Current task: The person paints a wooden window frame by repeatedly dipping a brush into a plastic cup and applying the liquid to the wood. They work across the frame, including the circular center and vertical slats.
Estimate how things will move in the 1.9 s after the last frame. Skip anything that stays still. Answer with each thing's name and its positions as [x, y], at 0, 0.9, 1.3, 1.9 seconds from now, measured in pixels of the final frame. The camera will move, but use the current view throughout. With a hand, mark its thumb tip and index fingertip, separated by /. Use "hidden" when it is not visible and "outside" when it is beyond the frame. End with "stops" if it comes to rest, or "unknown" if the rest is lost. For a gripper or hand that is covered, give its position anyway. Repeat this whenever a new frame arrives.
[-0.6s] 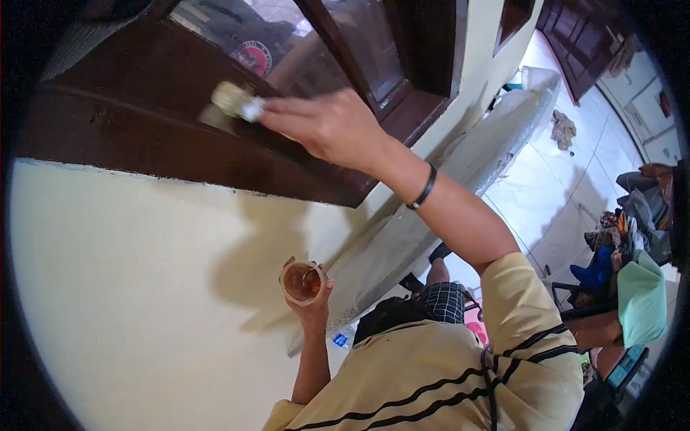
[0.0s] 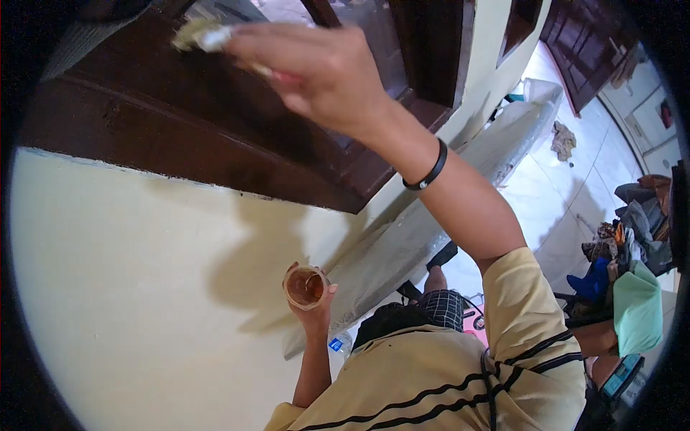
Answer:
small paintbrush with white and red handle: [229, 43] [265, 85] [284, 105] [374, 189]
clear plastic cup of brown varnish: [305, 287] [309, 290] [307, 292] [319, 291]
left hand: [336, 285]/[295, 266] [334, 288]/[299, 270] [335, 289]/[297, 271] [351, 294]/[311, 270]
right hand: [258, 73]/[242, 62] [276, 97]/[279, 83] [290, 111]/[290, 106] [380, 191]/[380, 183]

